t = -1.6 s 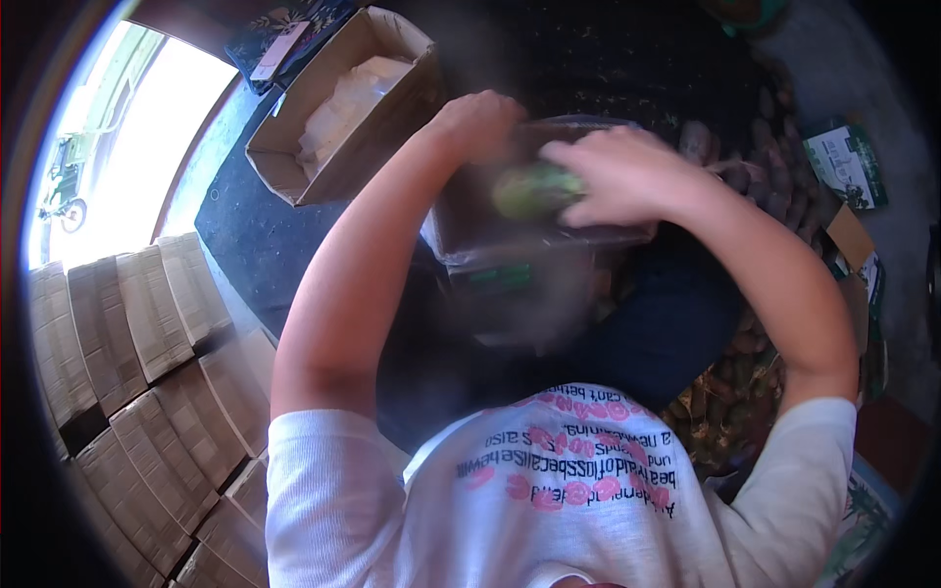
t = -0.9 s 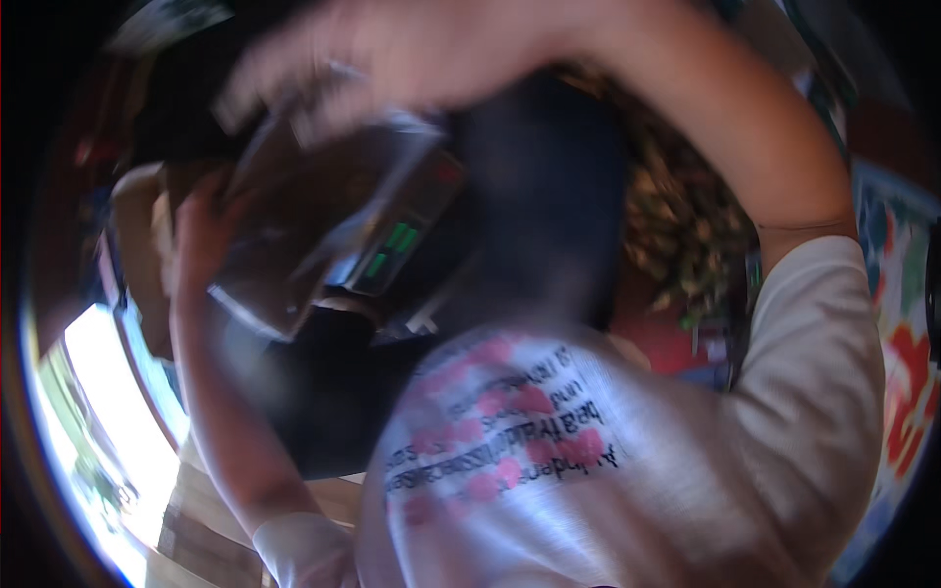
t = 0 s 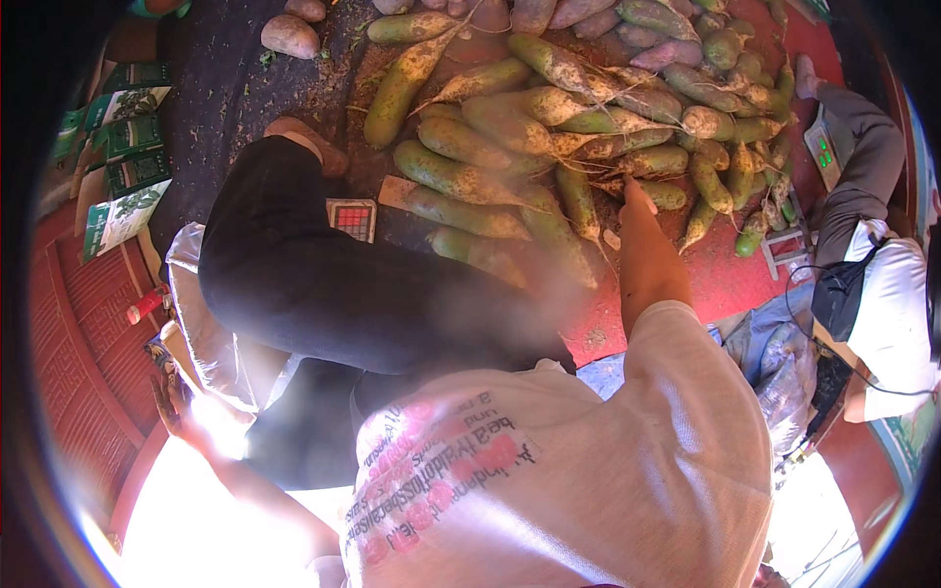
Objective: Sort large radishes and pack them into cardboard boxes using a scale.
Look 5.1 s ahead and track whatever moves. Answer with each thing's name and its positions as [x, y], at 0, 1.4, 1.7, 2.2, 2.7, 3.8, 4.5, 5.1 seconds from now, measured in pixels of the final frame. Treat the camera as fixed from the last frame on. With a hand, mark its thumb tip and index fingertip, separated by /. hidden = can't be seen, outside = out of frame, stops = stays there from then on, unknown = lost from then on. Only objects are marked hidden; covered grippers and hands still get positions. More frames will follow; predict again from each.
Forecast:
green radish with thin root: [656, 194] [509, 85] [541, 87] [570, 75] [554, 21] hidden hidden hidden
left hand: [171, 385]/[157, 372] [392, 71]/[369, 57] [370, 71]/[360, 49] [346, 57]/[376, 46] [317, 76]/[294, 41] [197, 343]/[189, 323] [199, 341]/[188, 324] [167, 368]/[157, 358]
right hand: [629, 179]/[646, 205] [456, 105]/[473, 78] [576, 82]/[607, 43] [492, 116]/[454, 140] [436, 60]/[432, 48] [260, 290]/[246, 290] [152, 331]/[153, 315] [548, 75]/[576, 41]

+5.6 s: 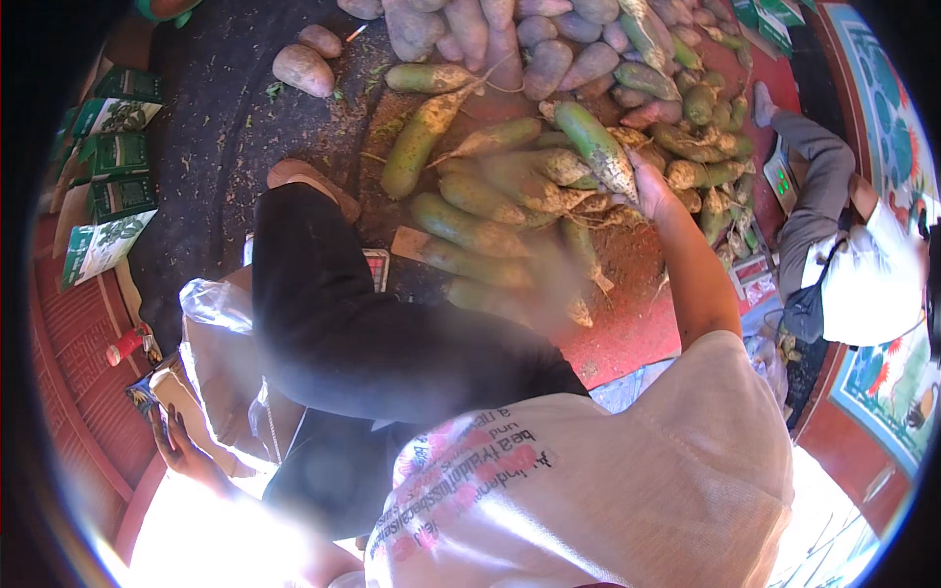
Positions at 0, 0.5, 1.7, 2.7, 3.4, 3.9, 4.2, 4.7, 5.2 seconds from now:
long green radish with muddy tip: [595, 147] [575, 146] [501, 191] [507, 177] [463, 151] [182, 391] [289, 353] hidden hidden
left hand: [168, 423]/[156, 408] [423, 212]/[405, 152] [435, 196]/[452, 128] [392, 189]/[421, 124] [436, 142]/[380, 122] [189, 398]/[184, 391] [207, 399]/[205, 393] [207, 404]/[196, 392] [141, 312]/[127, 264]
right hand: [625, 144]/[601, 156] [620, 162]/[577, 180] [650, 198]/[650, 168] [558, 247]/[562, 216] [548, 180]/[515, 98] [171, 384]/[144, 391] [269, 370]/[261, 371] [209, 379]/[204, 368] [619, 207]/[630, 193]

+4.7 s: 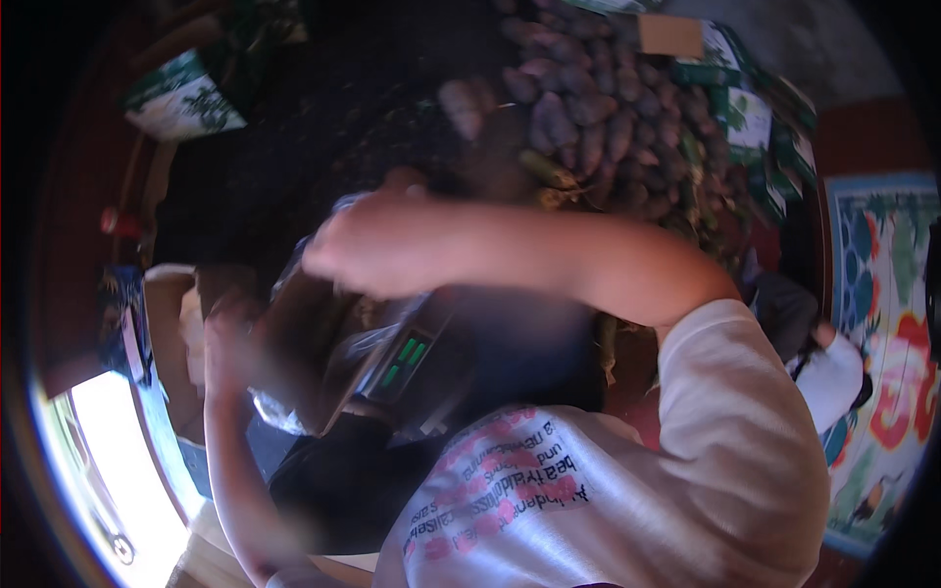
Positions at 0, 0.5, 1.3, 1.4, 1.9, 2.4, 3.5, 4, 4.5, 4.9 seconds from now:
small dark green radish: hidden hidden [591, 289] [596, 309] hidden hidden hidden hidden hidden hidden
left hand: [260, 324]/[254, 303] [496, 144]/[484, 106] [623, 187]/[600, 164] [623, 186]/[601, 163] [600, 162]/[607, 166] [599, 162]/[605, 166] [587, 166]/[580, 164] [577, 169]/[575, 172] [560, 174]/[555, 169] [614, 176]/[605, 169]
right hand: [365, 277]/[353, 266] [657, 301]/[665, 294] [599, 320]/[609, 284] [606, 340]/[613, 304] [577, 287]/[584, 258] [568, 260]/[585, 235] [594, 324]/[601, 308] [674, 302]/[670, 302] [674, 295]/[672, 307] [682, 298]/[680, 305]

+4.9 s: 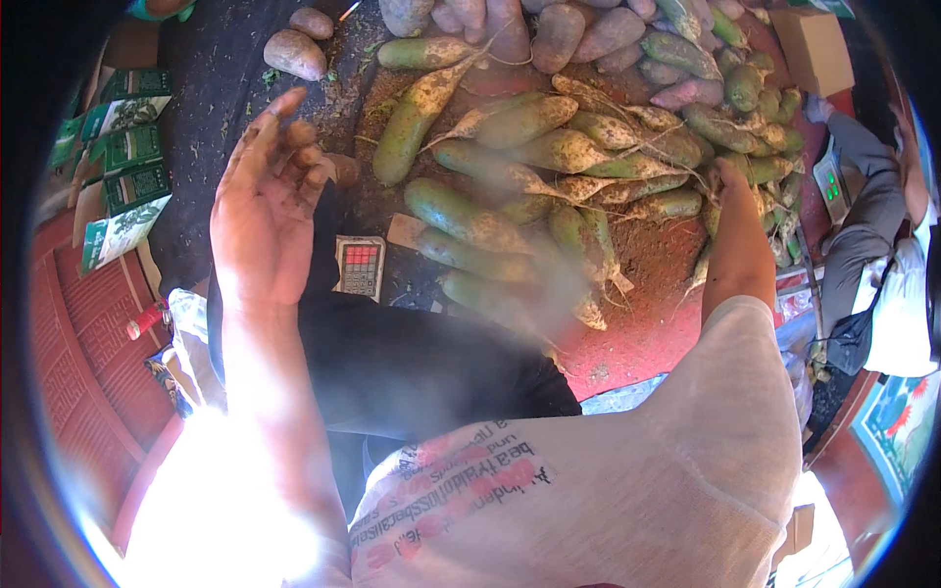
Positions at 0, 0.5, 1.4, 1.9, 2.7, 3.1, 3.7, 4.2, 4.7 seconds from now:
thick green radish with pale tip: [754, 169] [697, 204] [452, 187] [465, 216] hidden [154, 422] [198, 383] [231, 357] [231, 357]
left hand: [263, 130]/[290, 101] [363, 128]/[375, 100] [314, 148]/[371, 128] [284, 122]/[323, 106] [100, 424]/[93, 406] [175, 420]/[167, 411] [185, 417]/[180, 411] [227, 446]/[217, 435] [241, 446]/[229, 427]
right hand: [706, 156]/[706, 166] [718, 246]/[694, 230] [460, 252]/[479, 128] [438, 208]/[422, 198] unknown

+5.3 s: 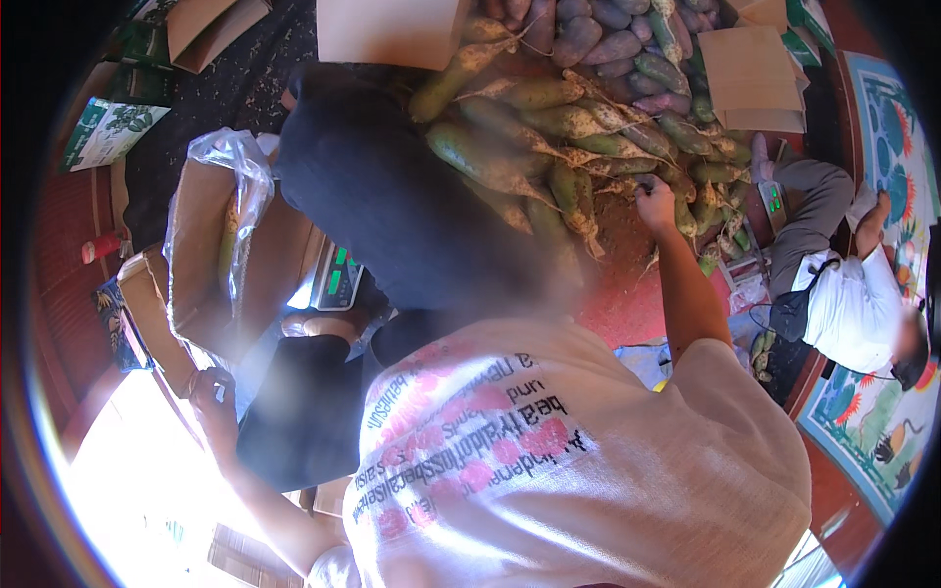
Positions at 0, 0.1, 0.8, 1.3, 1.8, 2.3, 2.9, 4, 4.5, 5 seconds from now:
green radish with long root: hidden hidden hidden hidden hidden hidden [612, 174] [611, 148] [609, 150] [641, 140]
left hand: [226, 381]/[224, 379] [231, 384]/[228, 381] [200, 402]/[198, 398] [201, 508]/[197, 505] [190, 499]/[175, 499] [125, 325]/[111, 310] [625, 154]/[602, 111] [581, 99]/[574, 78] [472, 73]/[464, 70] [487, 92]/[443, 54]
right hand: [639, 183]/[640, 176] [627, 198]/[628, 191] [644, 237]/[651, 227] [656, 209]/[666, 194] [614, 219]/[631, 208] [644, 193]/[656, 190] [643, 147]/[592, 161] [588, 197]/[625, 126] [656, 138]/[608, 142] [649, 160]/[657, 137]

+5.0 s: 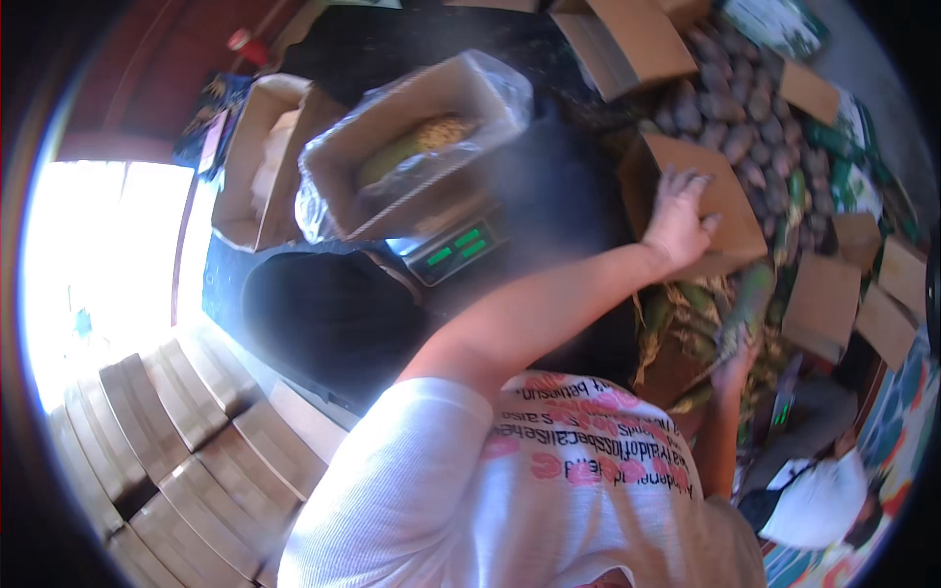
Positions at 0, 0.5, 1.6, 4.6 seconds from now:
green radish with long root: [747, 309] [443, 59] hidden hidden
left hand: [717, 218]/[708, 176] [307, 67]/[298, 50] [282, 81]/[285, 74] [119, 284]/[119, 274]
right hand: [746, 324]/[756, 313] [493, 72]/[449, 25] [449, 104]/[428, 83] [725, 395]/[722, 383]

